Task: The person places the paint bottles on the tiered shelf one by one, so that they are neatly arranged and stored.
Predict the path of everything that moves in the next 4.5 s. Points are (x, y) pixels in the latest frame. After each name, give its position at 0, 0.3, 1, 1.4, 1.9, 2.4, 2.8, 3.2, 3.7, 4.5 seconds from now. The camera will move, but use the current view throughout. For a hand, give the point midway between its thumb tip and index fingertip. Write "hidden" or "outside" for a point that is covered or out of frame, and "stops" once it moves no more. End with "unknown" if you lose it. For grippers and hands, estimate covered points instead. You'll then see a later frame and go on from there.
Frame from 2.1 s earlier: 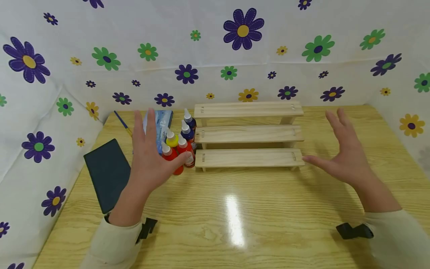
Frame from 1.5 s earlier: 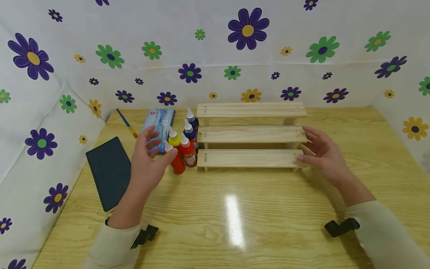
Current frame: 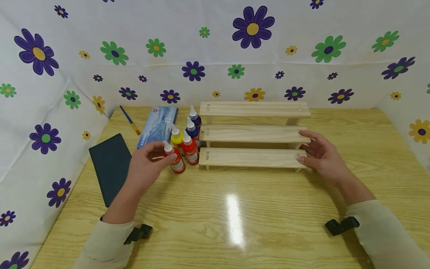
red paint bottle: (175, 160) (175, 160) (174, 163) (173, 161) (176, 153) (182, 133) (188, 120) (197, 101) (210, 92) (218, 92)
left hand: (175, 150) (175, 150) (172, 151) (170, 149) (170, 138) (176, 119) (182, 104) (191, 83) (212, 77) (221, 78)

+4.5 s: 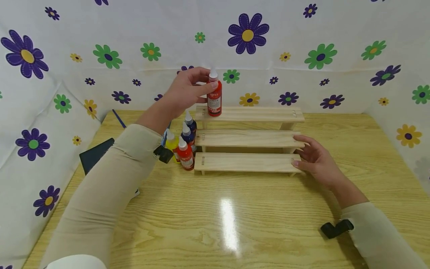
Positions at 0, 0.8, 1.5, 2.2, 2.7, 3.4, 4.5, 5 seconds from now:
yellow paint bottle: (173, 146) (173, 146) (173, 146) (173, 146) (173, 146) (177, 147) (172, 146) (163, 142)
left hand: (217, 83) (218, 79) (186, 81) (172, 117) (173, 132) (178, 139) (167, 133) (158, 128)

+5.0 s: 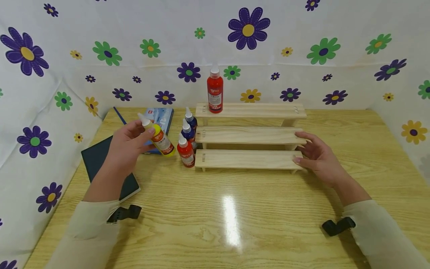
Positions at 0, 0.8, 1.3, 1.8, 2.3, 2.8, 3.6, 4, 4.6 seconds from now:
yellow paint bottle: (160, 139) (154, 141) (175, 144) (213, 142) (239, 128) (259, 114) (291, 92) stops
left hand: (158, 126) (151, 126) (173, 128) (215, 126) (243, 112) (265, 99) (299, 77) (303, 77) (302, 75)

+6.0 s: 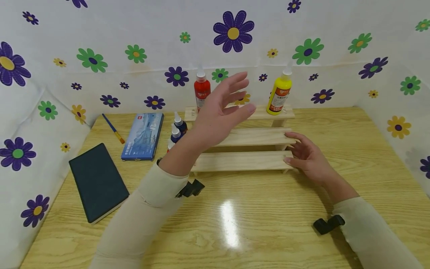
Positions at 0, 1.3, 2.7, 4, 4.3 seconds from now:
red paint bottle: (171, 147) (171, 147) (175, 158) (169, 152) (176, 143)
left hand: (251, 90) (172, 121) (177, 149) (164, 138) (171, 128)

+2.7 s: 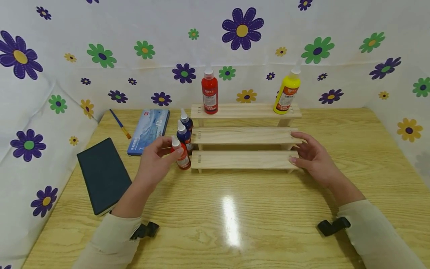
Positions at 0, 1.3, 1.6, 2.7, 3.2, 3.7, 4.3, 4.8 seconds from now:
red paint bottle: (181, 155) (176, 147) (183, 139) (207, 119) stops
left hand: (182, 145) (171, 134) (178, 125) (213, 106) (215, 107) (214, 107) (207, 99) (184, 105)

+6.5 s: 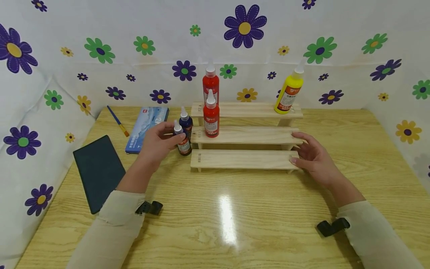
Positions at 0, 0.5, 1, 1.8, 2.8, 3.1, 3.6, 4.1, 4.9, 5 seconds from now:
dark blue paint bottle: (182, 140) (179, 142) (179, 147) (213, 154) (261, 146) (274, 132) (284, 119) (286, 121) stops
left hand: (185, 131) (178, 134) (177, 138) (213, 145) (265, 134) (278, 121) (290, 106) (295, 108) (291, 107) (289, 110)

